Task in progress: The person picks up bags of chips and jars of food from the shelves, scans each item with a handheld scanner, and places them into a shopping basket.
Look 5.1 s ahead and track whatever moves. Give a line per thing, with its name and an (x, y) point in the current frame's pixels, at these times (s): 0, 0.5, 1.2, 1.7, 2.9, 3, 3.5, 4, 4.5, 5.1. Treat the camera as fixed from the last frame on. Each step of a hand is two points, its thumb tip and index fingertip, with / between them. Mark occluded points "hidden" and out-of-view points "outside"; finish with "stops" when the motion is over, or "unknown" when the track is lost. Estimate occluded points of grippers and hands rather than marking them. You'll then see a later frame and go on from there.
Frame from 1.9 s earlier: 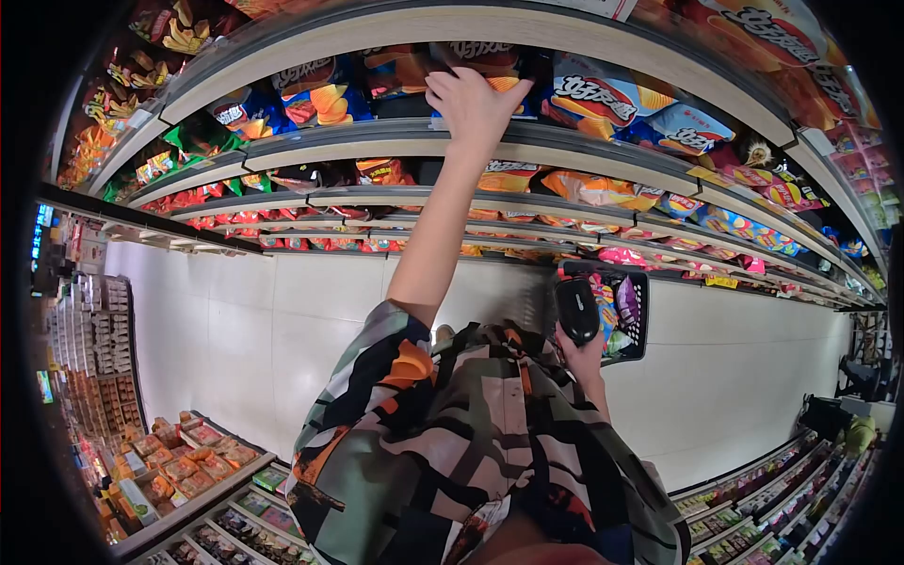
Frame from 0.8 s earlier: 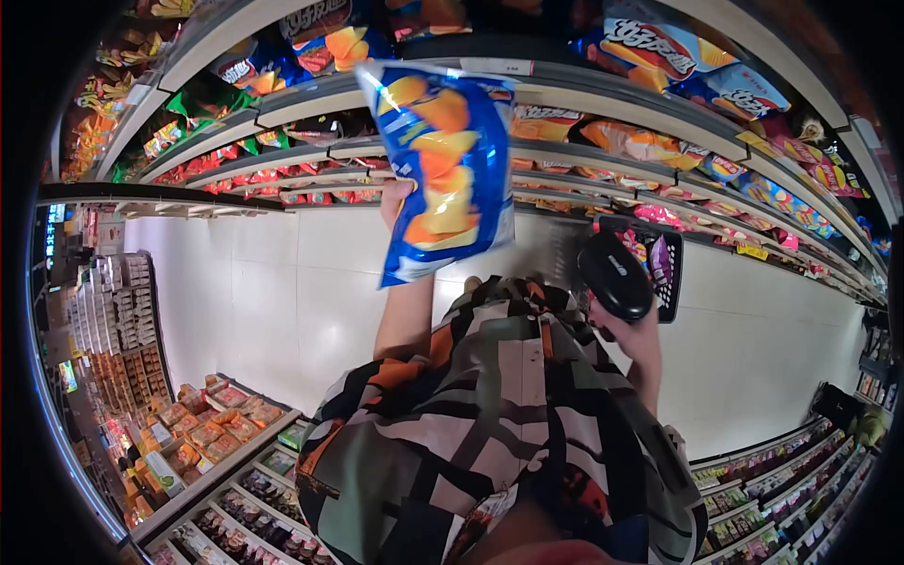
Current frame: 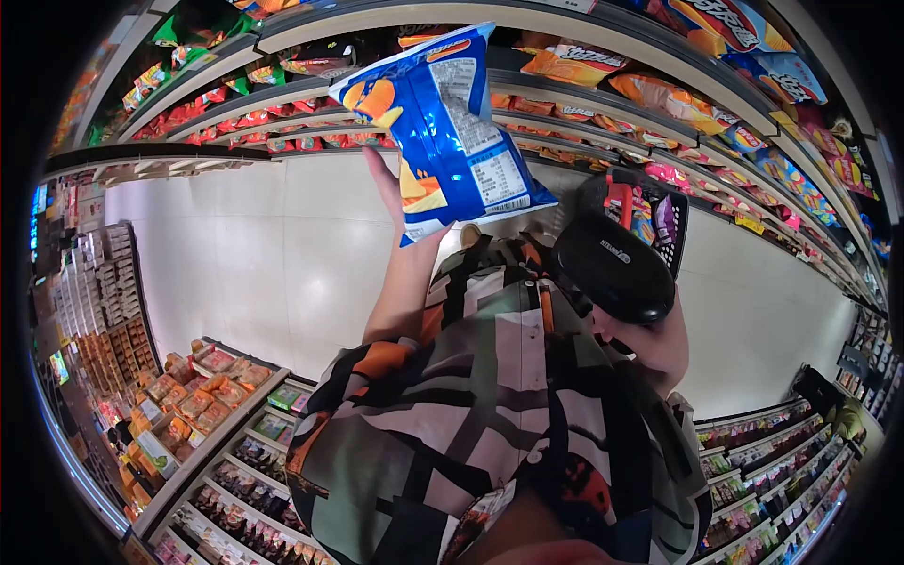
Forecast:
blue chip bag: (441, 137) (421, 149) (567, 150) (700, 259) (643, 324) stops
black chip bag: (421, 38) (421, 38) (421, 38) (421, 38) (421, 38) (421, 38) (421, 38) (421, 38) (433, 82) (477, 174)
black handheld scanner: (614, 268) (556, 276) (645, 310) (693, 370) (661, 312) (639, 298) (514, 253) (550, 299) (552, 294) (549, 316)
left hand: (362, 150)/(426, 107) (389, 155)/(416, 137) (560, 156)/(563, 142) (707, 266)/(707, 248) (579, 196)/(591, 171) (547, 190)/(558, 168) (437, 102)/(431, 83) (477, 61)/(425, 41) (444, 60)/(421, 47) (416, 160)/(439, 152)
right hand: (597, 321)/(603, 268) (535, 322)/(548, 290) (621, 346)/(632, 326) (677, 389)/(680, 377) (627, 356)/(634, 330) (608, 334)/(618, 309) (485, 312)/(500, 274) (495, 342)/(526, 311) (500, 334)/(535, 301) (506, 360)/(540, 323)

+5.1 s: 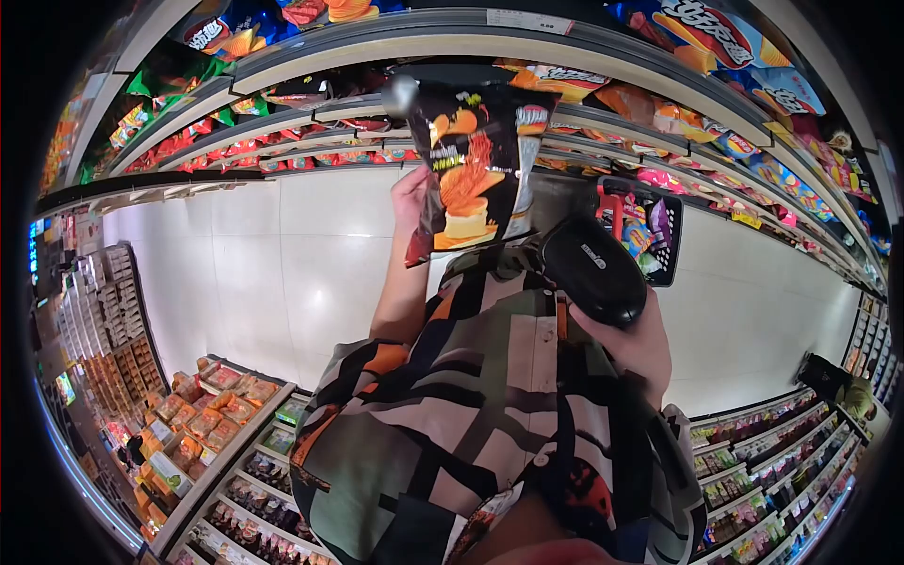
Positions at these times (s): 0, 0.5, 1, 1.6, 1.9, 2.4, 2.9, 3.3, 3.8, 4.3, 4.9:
black chip bag: (473, 167) (496, 126) (507, 118) (559, 128) (611, 145) (661, 211) (627, 217) (616, 215) stops
orange chip bag: (557, 81) (557, 81) (557, 81) (557, 81) (557, 81) (557, 81) (557, 81) (557, 81) (557, 81) (557, 81) (567, 58)
black handheld scanner: (593, 270) (627, 295) (630, 291) (651, 302) (664, 321) (670, 354) (673, 374) (663, 340) (605, 271) (608, 280) (606, 294)
left hand: (414, 169)/(435, 157) (447, 117)/(479, 95) (465, 129)/(486, 109) (527, 130)/(557, 117) (596, 137)/(618, 133) (672, 202)/(670, 203) (650, 220)/(649, 203) (631, 202)/(633, 195) (519, 80)/(482, 45) (583, 66)/(509, 22) (567, 76)/(518, 32)
right hand: (576, 311)/(587, 276) (608, 338)/(611, 314) (609, 333)/(614, 311) (632, 336)/(637, 321) (645, 346)/(651, 332) (653, 370)/(657, 360) (661, 384)/(660, 376) (638, 358)/(642, 345) (585, 310)/(590, 291) (585, 319)/(591, 299) (584, 330)/(592, 315)

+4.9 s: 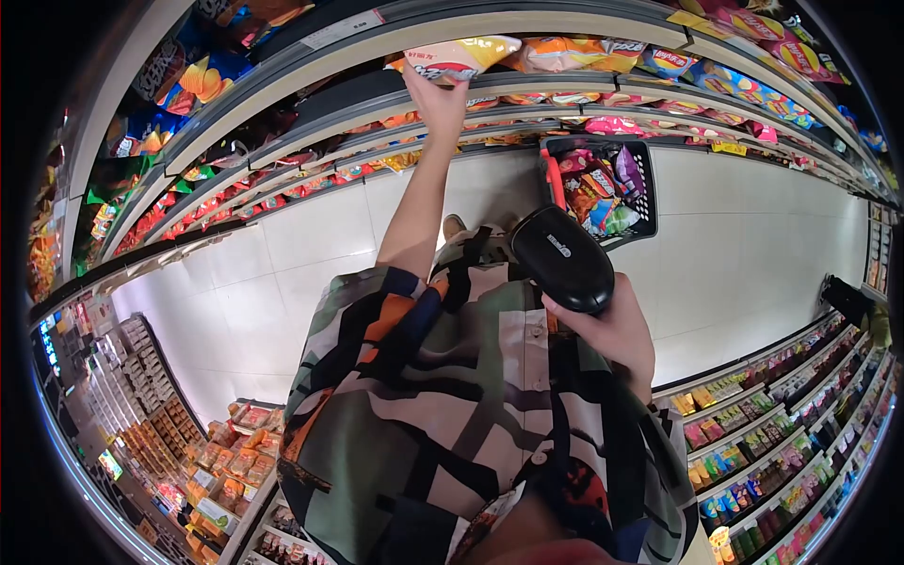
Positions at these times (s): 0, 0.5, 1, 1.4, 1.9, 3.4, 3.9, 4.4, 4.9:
orange chip bag: (455, 58) (452, 89) (407, 164) (405, 162) (421, 153) (615, 210) (606, 210) stops
black handheld scanner: (561, 258) (560, 258) (571, 267) (544, 280) (554, 277) (640, 375) (638, 328) (570, 224) (532, 171)
black shopping basket with red handle: (600, 189) (600, 189) (600, 189) (600, 189) (600, 189) (600, 189) (600, 189) (600, 189) (583, 182)
left hand: (465, 74)/(402, 57) (454, 118)/(425, 91) (385, 153)/(411, 127) (388, 145)/(425, 122) (403, 135)/(436, 118) (648, 206)/(637, 184) (618, 174)/(621, 168) (440, 183)/(447, 163) (271, 273)/(270, 260)
right hand: (550, 305)/(556, 287) (549, 303)/(553, 284) (556, 314)/(559, 291) (535, 331)/(538, 301) (545, 329)/(553, 307) (620, 389)/(624, 381) (614, 349)/(617, 337) (558, 239)/(558, 249) (530, 186)/(540, 184)

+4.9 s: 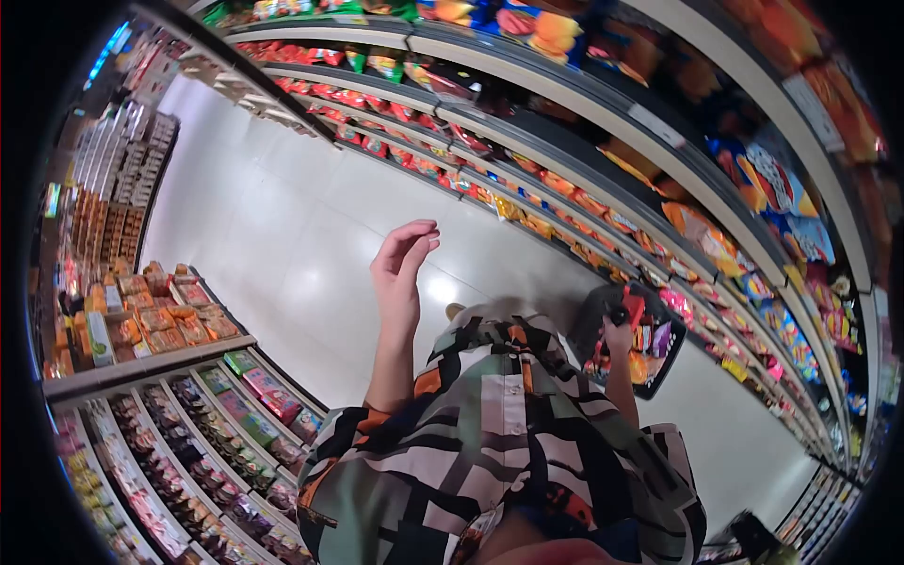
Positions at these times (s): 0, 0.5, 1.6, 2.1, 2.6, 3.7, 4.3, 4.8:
green potato stick bag: hidden outside outside outside outside (286, 64) (271, 62) hidden
black handheld scanner: (614, 307) (602, 300) (427, 233) (388, 208) (354, 188) (289, 109) (209, 104) (201, 118)
black shopping basket with red handle: (638, 339) (630, 320) (503, 276) (454, 264) (443, 259) stops
left hand: (421, 240)/(428, 227) (288, 264)/(292, 253) (206, 123)/(210, 119) (230, 49)/(230, 42) outside (241, 53)/(248, 50) (230, 48)/(248, 46) unknown
right hand: (605, 317)/(611, 320) (594, 306)/(598, 314) (412, 235)/(432, 243) (374, 211)/(385, 225) (340, 188)/(353, 200) (275, 121)/(284, 117) (196, 121)/(206, 106) (183, 138)/(192, 123)

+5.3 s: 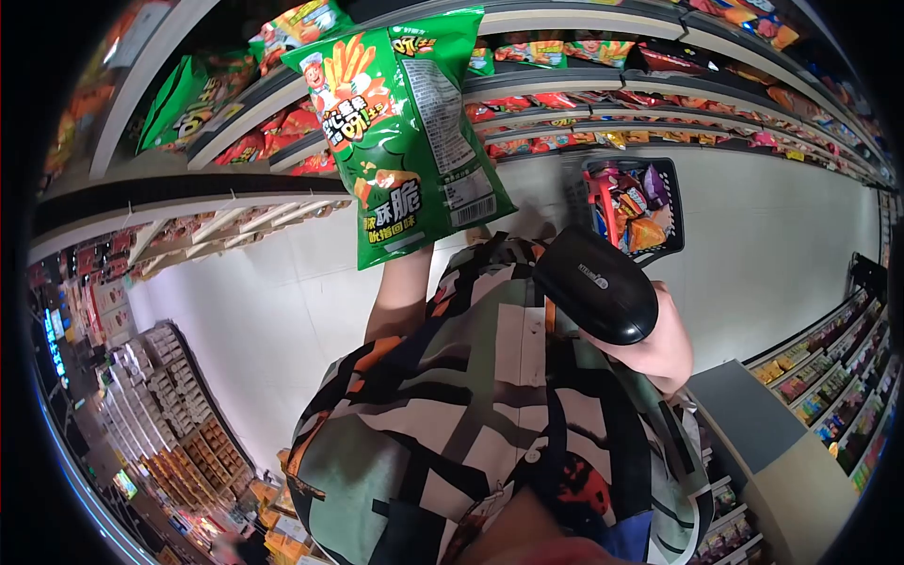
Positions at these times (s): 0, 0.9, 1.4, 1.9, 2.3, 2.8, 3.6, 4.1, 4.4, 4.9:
green potato stick bag: hidden (629, 114) (686, 193) (668, 195) (678, 179) stops
red potato stick bag: (413, 75) (413, 75) (413, 75) (413, 75) (413, 75) (413, 75) (413, 75) (413, 75) (419, 62) (419, 117)
black handheld scanner: (596, 285) (682, 318) (699, 346) (703, 358) (710, 333) (673, 252) (535, 231) (527, 247) (514, 256) (517, 265)
right hand: (590, 337)/(592, 304) (664, 357)/(673, 338) (685, 364)/(692, 357) (692, 365)/(696, 361) (694, 356)/(702, 338) (663, 296)/(663, 271) (540, 291)/(529, 245) (520, 307)/(515, 266) (498, 315)/(497, 279) (498, 322)/(502, 285)

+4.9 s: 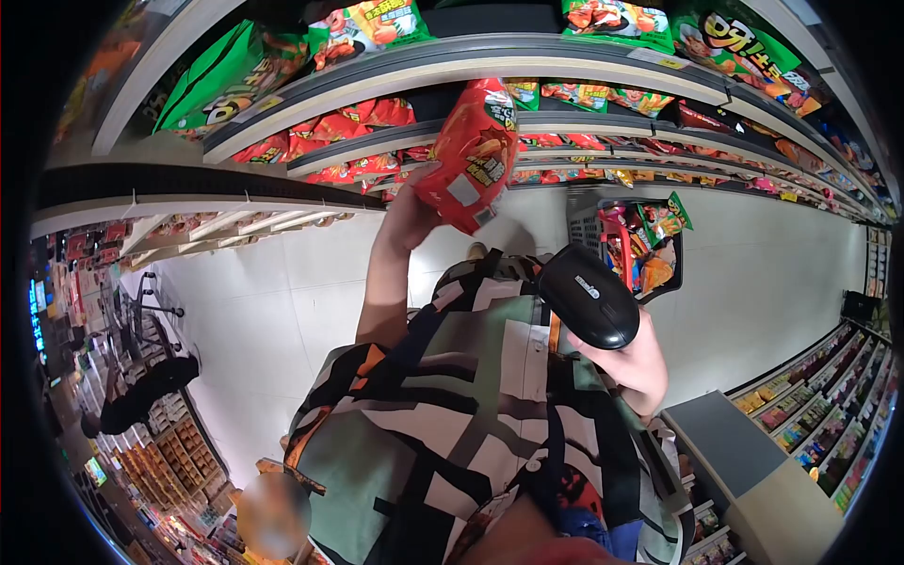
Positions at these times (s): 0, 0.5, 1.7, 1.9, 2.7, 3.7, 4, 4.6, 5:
red potato stick bag: (473, 155) (481, 171) (663, 198) (684, 209) (666, 229) (635, 213) stops
black handheld scanner: (588, 295) (599, 300) (700, 339) (708, 351) (728, 367) (709, 289) (634, 233) (594, 225) (591, 221)
black shopping basket with red handle: (633, 247) (633, 247) (633, 247) (633, 247) (633, 247) (633, 247) (633, 247) (626, 243) (620, 230)
left hand: (430, 162)/(459, 158) (430, 199)/(487, 184) (651, 198)/(677, 219) (674, 204)/(696, 224) (681, 232)/(662, 231) (676, 215)/(672, 196) (594, 235)/(596, 219) (284, 347)/(283, 339) (264, 367)/(263, 361)
right hand: (572, 342)/(576, 312) (590, 347)/(589, 313) (685, 369)/(692, 352) (693, 376)/(699, 362) (720, 386)/(721, 378) (702, 312)/(698, 306) (629, 241)/(623, 242) (591, 235)/(594, 237) (586, 234)/(588, 234)

